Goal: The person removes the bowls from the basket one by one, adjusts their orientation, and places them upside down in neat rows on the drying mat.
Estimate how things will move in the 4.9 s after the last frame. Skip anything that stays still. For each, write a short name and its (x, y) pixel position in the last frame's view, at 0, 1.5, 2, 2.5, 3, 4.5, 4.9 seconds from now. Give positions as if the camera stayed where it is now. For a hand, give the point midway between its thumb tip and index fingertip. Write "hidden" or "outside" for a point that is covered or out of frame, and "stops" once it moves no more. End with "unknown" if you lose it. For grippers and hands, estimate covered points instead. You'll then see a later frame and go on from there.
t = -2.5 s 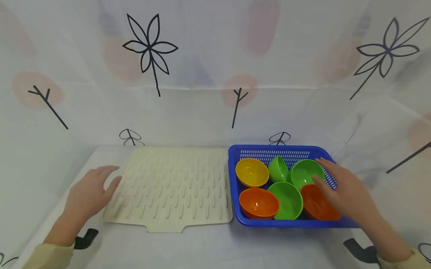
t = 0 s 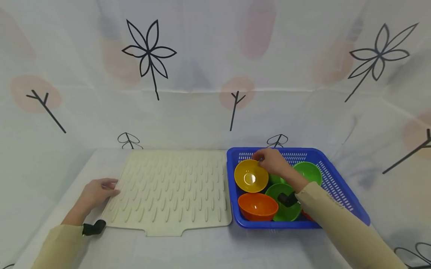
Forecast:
yellow bowl: (251, 176) (254, 164) (248, 173) (239, 179) (231, 182) (211, 190) (207, 190)
left hand: (121, 189) (121, 188) (122, 187) (145, 177) (188, 181) (204, 190) (202, 191)
right hand: (262, 162) (271, 156) (266, 164) (258, 169) (251, 173) (234, 183) (231, 184)

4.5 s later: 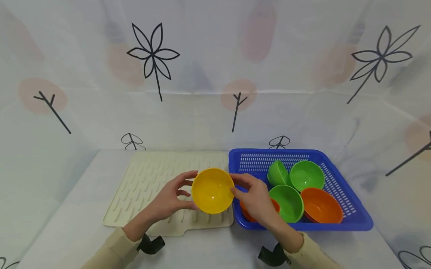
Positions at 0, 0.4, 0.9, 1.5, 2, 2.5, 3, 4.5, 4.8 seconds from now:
yellow bowl: (213, 191) (209, 190) (207, 185) (205, 185) (198, 190) (178, 184) (168, 176) (149, 163) (150, 163)
left hand: (206, 190) (204, 191) (201, 188) (200, 191) (195, 188) (178, 184) (170, 177) (152, 158) (152, 159)
right hand: (235, 183) (233, 184) (231, 185) (225, 183) (216, 187) (198, 181) (187, 176) (163, 171) (162, 172)

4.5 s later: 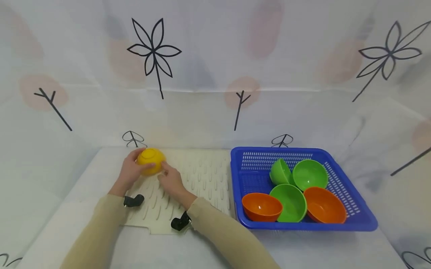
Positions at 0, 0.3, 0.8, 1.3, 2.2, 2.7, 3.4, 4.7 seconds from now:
orange bowl: (262, 207) (262, 207) (262, 207) (262, 207) (262, 207) (262, 207) (265, 206) (258, 185)
right hand: (165, 169) (163, 170) (165, 171) (170, 170) (257, 169) (263, 196) (266, 189) (271, 172)

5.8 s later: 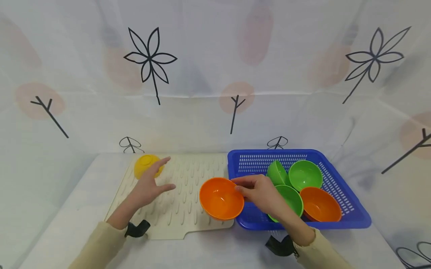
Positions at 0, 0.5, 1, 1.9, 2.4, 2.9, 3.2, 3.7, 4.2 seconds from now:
orange bowl: (222, 199) (216, 199) (208, 196) (205, 190) (205, 190) (202, 187) (202, 186) (204, 188) (202, 191)
left hand: (178, 172) (202, 195) (205, 195) (200, 190) (199, 190) (197, 192) (199, 192) (199, 191) (197, 187)
right hand: (240, 186) (233, 186) (227, 186) (228, 182) (227, 184) (223, 182) (223, 180) (221, 181) (220, 184)

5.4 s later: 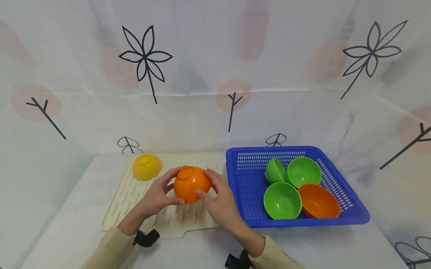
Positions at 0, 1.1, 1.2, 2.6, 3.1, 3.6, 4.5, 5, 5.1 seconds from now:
orange bowl: (192, 184) (185, 170) (184, 168) stops
left hand: (192, 184) (187, 164) stops
right hand: (205, 182) (199, 169) (198, 168) (198, 173) (191, 174) (231, 173) (292, 179) (295, 186) (296, 187)

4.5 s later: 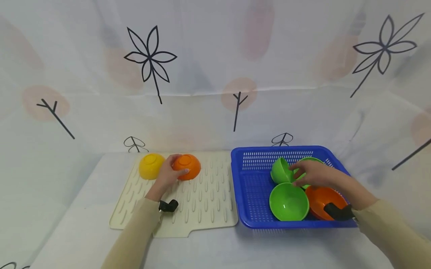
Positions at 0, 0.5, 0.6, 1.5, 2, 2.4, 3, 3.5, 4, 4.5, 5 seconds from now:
green bowl: (289, 202) (289, 202) (289, 202) (283, 187) (276, 189) (262, 193) (235, 197) (219, 203) (213, 199) (211, 196) (208, 192)
left hand: (190, 163) (190, 163) (190, 163) (190, 163) (190, 162) (190, 162) (194, 163) (204, 190) (207, 197) (204, 194) (201, 192)
right hand: (299, 180) (302, 187) (303, 188) (300, 179) (294, 180) (280, 182) (254, 186) (239, 191) (233, 187) stops

